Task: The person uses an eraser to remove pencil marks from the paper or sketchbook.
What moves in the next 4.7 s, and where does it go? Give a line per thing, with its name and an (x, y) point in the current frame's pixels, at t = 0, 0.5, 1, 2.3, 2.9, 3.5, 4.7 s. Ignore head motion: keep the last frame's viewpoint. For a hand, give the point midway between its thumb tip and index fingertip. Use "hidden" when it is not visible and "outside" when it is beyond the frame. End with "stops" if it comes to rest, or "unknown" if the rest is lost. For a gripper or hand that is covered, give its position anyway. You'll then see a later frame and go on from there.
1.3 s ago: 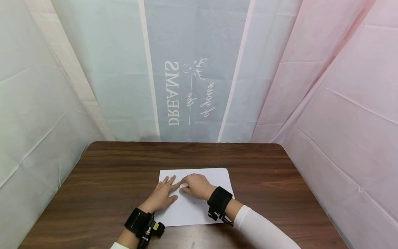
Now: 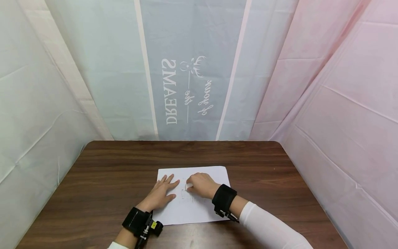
white eraser: (189, 186) (190, 186) (192, 186) (201, 186) (205, 185) stops
right hand: (189, 190) (190, 190) (193, 191) (202, 190) (207, 189) stops

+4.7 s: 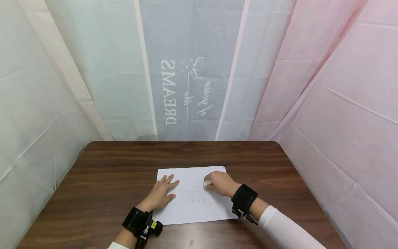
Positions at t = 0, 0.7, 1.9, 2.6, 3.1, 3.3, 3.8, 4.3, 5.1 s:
white eraser: (207, 183) (182, 192) (180, 196) (183, 195) (185, 195) (186, 196) (189, 195) (190, 195) (195, 195)
right hand: (207, 188) (181, 195) (179, 200) (183, 200) (184, 200) (185, 200) (189, 199) (191, 199) (195, 198)

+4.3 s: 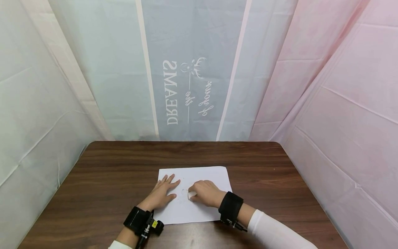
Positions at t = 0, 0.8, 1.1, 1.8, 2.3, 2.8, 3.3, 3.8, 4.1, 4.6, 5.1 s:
white eraser: (192, 194) (196, 194) (197, 194) (201, 193) (203, 193) (205, 193) (207, 192) (210, 192) (211, 192) (212, 192) (207, 191)
right hand: (192, 199) (196, 198) (197, 198) (201, 198) (203, 197) (205, 197) (208, 197) (210, 197) (211, 197) (212, 196) (206, 195)

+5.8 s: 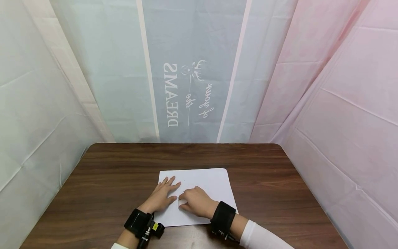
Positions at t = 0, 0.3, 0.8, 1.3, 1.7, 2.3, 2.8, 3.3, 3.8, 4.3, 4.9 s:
white eraser: (182, 203) (183, 203) (186, 203) (188, 203) (191, 203) (193, 203) (195, 203) (198, 202) (201, 202) (205, 202) (208, 202)
right hand: (181, 206) (183, 207) (186, 208) (188, 208) (191, 208) (194, 208) (197, 208) (201, 208) (203, 208) (207, 207) (211, 207)

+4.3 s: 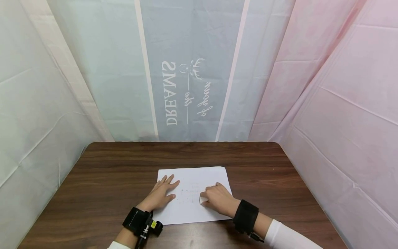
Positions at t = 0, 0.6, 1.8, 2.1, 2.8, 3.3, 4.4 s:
white eraser: (203, 200) (207, 200) (211, 199) (212, 199) (213, 198) (210, 194) (207, 191)
white sheet of paper with pencil marks: (194, 194) (194, 194) (194, 194) (194, 194) (194, 194) (194, 194) (192, 202)
right hand: (206, 205) (209, 206) (213, 204) (214, 204) (214, 203) (209, 198) (204, 195)

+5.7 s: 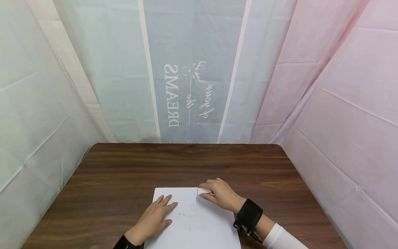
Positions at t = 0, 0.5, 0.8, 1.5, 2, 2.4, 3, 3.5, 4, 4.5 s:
white eraser: (204, 191) (198, 187) (193, 186) (188, 185) (187, 187) (185, 187) (184, 184) (187, 176) (188, 171) (187, 169)
left hand: (176, 216) (177, 194) (178, 185) (185, 188) (185, 189) (183, 190) (182, 188) (185, 179) (186, 174) (186, 172)
right hand: (201, 194) (195, 191) (189, 190) (186, 190) (184, 191) (185, 192) (186, 188) (187, 180) (189, 175) (189, 173)

